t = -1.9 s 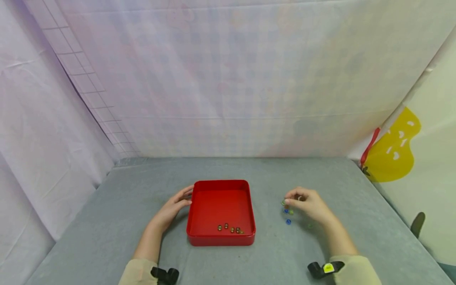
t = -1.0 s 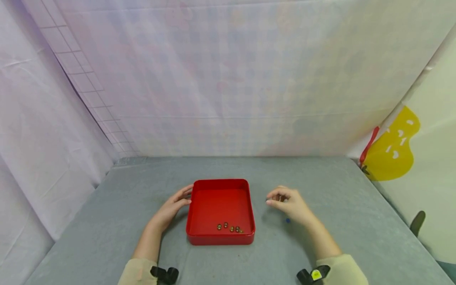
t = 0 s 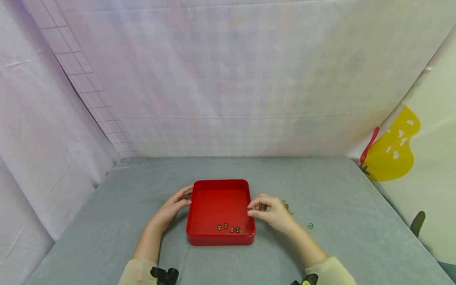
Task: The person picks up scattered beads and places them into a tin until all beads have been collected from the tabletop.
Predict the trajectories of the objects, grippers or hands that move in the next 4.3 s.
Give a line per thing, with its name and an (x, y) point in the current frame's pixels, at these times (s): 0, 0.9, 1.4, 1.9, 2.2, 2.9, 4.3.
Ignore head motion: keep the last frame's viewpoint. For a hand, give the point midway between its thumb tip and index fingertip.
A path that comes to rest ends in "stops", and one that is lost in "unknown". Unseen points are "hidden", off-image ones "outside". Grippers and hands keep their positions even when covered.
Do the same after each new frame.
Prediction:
blue glass bead: (249, 210) (244, 215) (242, 230) stops
right hand: (254, 209) (249, 214) (249, 213) (251, 212) (255, 209) (265, 203) (308, 212)

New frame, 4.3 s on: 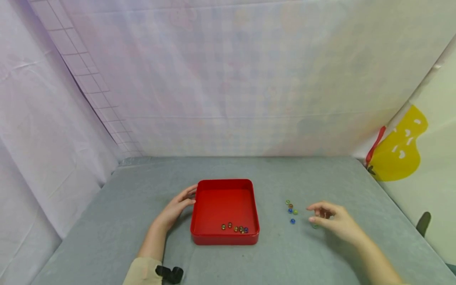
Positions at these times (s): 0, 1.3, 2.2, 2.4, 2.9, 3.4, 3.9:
green glass bead: (314, 226) (314, 226) (315, 225) (315, 225) (315, 223) (313, 219) (306, 214)
right hand: (312, 212) (317, 222) (316, 224) (316, 224) (316, 221) (314, 218) (307, 213)

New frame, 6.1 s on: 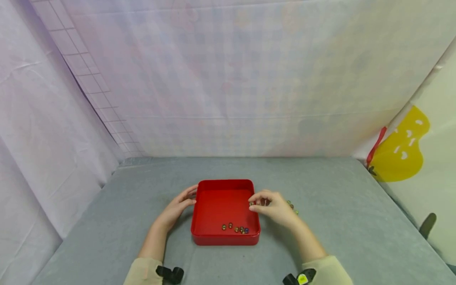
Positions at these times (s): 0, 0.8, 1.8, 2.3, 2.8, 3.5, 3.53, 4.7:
green glass bead: (252, 203) (247, 209) (245, 227) stops
right hand: (255, 204) (251, 208) (257, 203) (267, 198) (279, 193) (291, 194) (291, 195) (301, 206)

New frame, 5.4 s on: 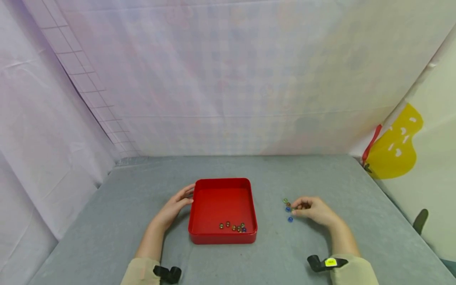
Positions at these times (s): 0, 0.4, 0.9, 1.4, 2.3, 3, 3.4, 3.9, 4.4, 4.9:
yellow glass bead: (293, 210) (293, 209) (293, 208) (291, 204) (281, 196) (270, 195) (264, 196) (258, 198) (250, 203) (245, 207)
right hand: (297, 209) (296, 208) (297, 207) (295, 204) (286, 196) (275, 195) (269, 196) (262, 198) (256, 202) (251, 206)

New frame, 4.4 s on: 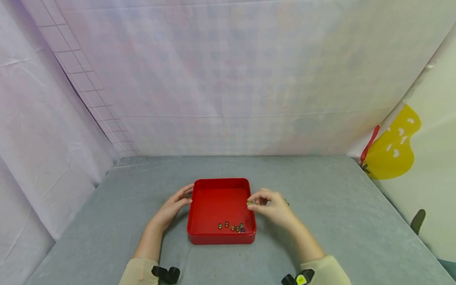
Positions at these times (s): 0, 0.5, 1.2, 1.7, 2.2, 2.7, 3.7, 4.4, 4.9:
yellow glass bead: (249, 203) (245, 207) (244, 208) (233, 225) stops
right hand: (255, 202) (250, 207) (249, 207) (249, 206) (252, 204) (263, 201) (283, 200) (292, 207) (293, 211)

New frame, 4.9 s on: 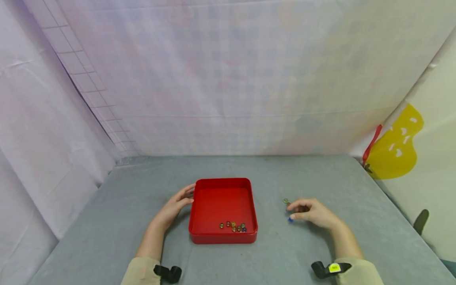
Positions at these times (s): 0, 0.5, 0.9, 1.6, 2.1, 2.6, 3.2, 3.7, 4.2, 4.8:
blue glass bead: (290, 220) (290, 220) (290, 218) (290, 218) (289, 214) (288, 209) (285, 206) (279, 204) (274, 203) (267, 203)
right hand: (294, 211) (293, 214) (293, 215) (293, 216) (294, 212) (291, 208) (289, 204) (284, 203) (279, 203) (271, 202)

